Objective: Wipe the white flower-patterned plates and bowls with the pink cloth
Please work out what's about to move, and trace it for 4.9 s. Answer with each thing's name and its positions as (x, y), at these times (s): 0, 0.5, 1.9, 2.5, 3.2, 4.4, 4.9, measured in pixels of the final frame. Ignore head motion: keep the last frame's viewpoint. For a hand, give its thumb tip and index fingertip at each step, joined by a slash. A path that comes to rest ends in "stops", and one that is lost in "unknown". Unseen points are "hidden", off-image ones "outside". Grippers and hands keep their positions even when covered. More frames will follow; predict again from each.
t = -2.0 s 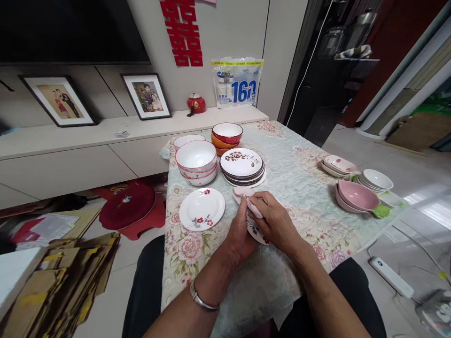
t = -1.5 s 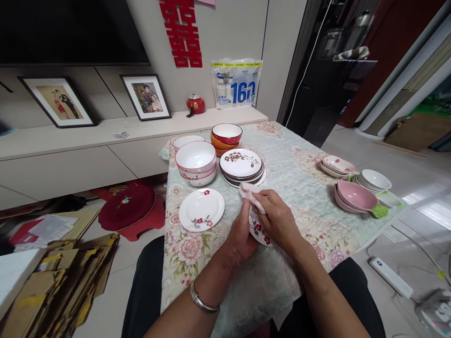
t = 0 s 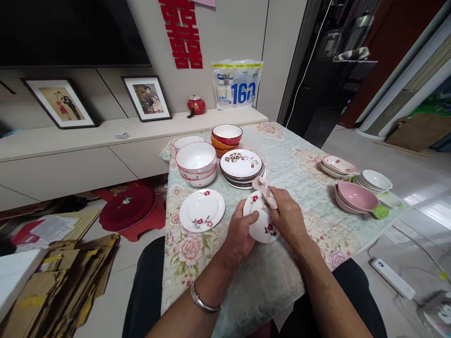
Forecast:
small white plate with red flowers: (261, 218) (259, 215) (255, 222) (259, 218) (266, 228) (264, 237) (264, 236)
pink cloth: (266, 192) (271, 197) (258, 204) (270, 197) (266, 196) (259, 204) (260, 204)
left hand: (263, 212)/(255, 198) (259, 209)/(254, 196) (250, 198)/(253, 196) (259, 208)/(248, 198) (266, 216)/(260, 202) (258, 203)/(264, 204) (254, 201)/(262, 205)
right hand: (271, 200)/(265, 189) (271, 198)/(268, 192) (258, 214)/(258, 211) (273, 205)/(272, 202) (272, 201)/(268, 197) (260, 206)/(258, 203) (261, 207)/(262, 204)

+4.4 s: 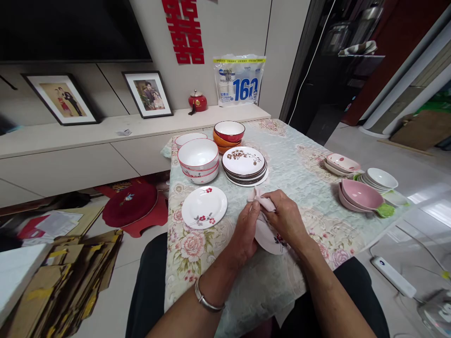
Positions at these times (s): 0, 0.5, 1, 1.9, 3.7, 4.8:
small white plate with red flowers: (267, 235) (267, 233) (266, 233) (262, 222) hidden (255, 211)
pink cloth: (262, 202) (263, 201) (262, 206) (269, 213) (270, 208) (267, 204)
left hand: (261, 200)/(267, 202) (257, 198)/(265, 202) (256, 196)/(265, 200) (251, 197)/(258, 201) unknown
right hand: (263, 203)/(261, 201) (264, 204)/(265, 202) (261, 211)/(264, 211) (267, 216)/(270, 215) (268, 214)/(270, 212) (264, 205)/(265, 204)

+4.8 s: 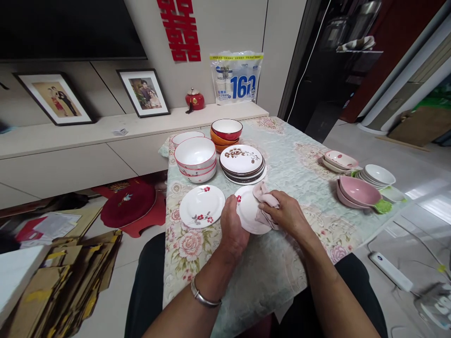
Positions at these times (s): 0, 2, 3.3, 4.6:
small white plate with red flowers: (252, 209) (252, 204) (261, 199) (312, 175)
pink cloth: (265, 202) (266, 223) (282, 235) (282, 235)
left hand: (237, 194)/(242, 194) (237, 192)/(243, 203) (235, 188)/(248, 182) (284, 221)/(284, 212)
right hand: (262, 203)/(263, 202) (258, 221)/(261, 220) (274, 202)/(274, 210) (307, 188)/(312, 182)

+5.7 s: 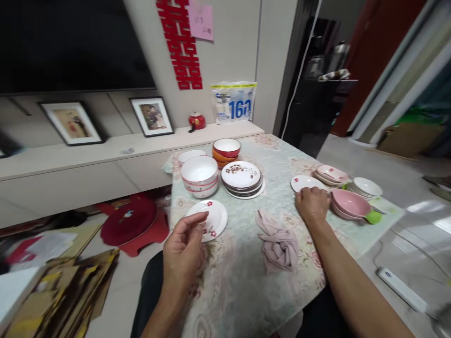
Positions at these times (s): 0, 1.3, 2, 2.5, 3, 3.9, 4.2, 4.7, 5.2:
small white plate with red flowers: (209, 219) (206, 222) (206, 224) (232, 223) (243, 221) (263, 219) stops
pink cloth: (278, 244) (278, 244) (278, 244) (278, 246) (292, 233) (280, 240) (275, 242) stops
left hand: (203, 222)/(202, 215) (192, 227)/(189, 218) (191, 226)/(185, 219) (217, 223)/(208, 213) unknown
right hand: (299, 192)/(302, 193) (286, 198)/(284, 193) (282, 202)/(279, 197) (276, 237)/(261, 217) (290, 206)/(288, 199) (266, 210)/(264, 212) (257, 220)/(253, 222) (257, 222)/(251, 215) (259, 226)/(251, 222)

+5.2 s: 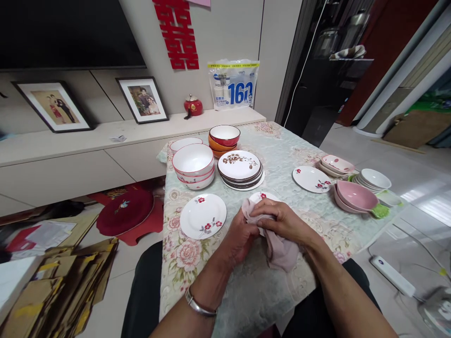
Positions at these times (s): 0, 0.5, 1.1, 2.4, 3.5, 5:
left hand: (263, 234)/(263, 203) (263, 233)/(263, 203) (259, 228)/(255, 198) (262, 227)/(257, 200) (262, 229)/(258, 199) (264, 233)/(262, 201)
right hand: (257, 220)/(249, 217) (261, 220)/(254, 219) (270, 213)/(264, 216) (265, 218)/(264, 221) (272, 204)/(265, 201) (264, 203)/(258, 200)

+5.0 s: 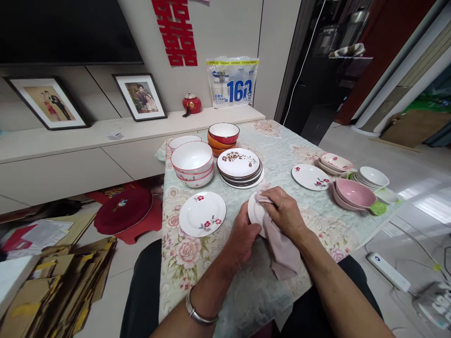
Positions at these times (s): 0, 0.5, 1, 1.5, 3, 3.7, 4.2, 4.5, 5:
pink cloth: (280, 244) (282, 246) (284, 247) (282, 247) (288, 245) (291, 250) (290, 253) (291, 256) (293, 243)
right hand: (264, 201)/(258, 198) (269, 200)/(268, 200) (261, 215)/(259, 216) (257, 217)/(254, 216) (274, 206)/(272, 208) (269, 216)/(266, 218) (267, 220)/(266, 224) (263, 224)/(264, 229) (280, 203)/(282, 208)

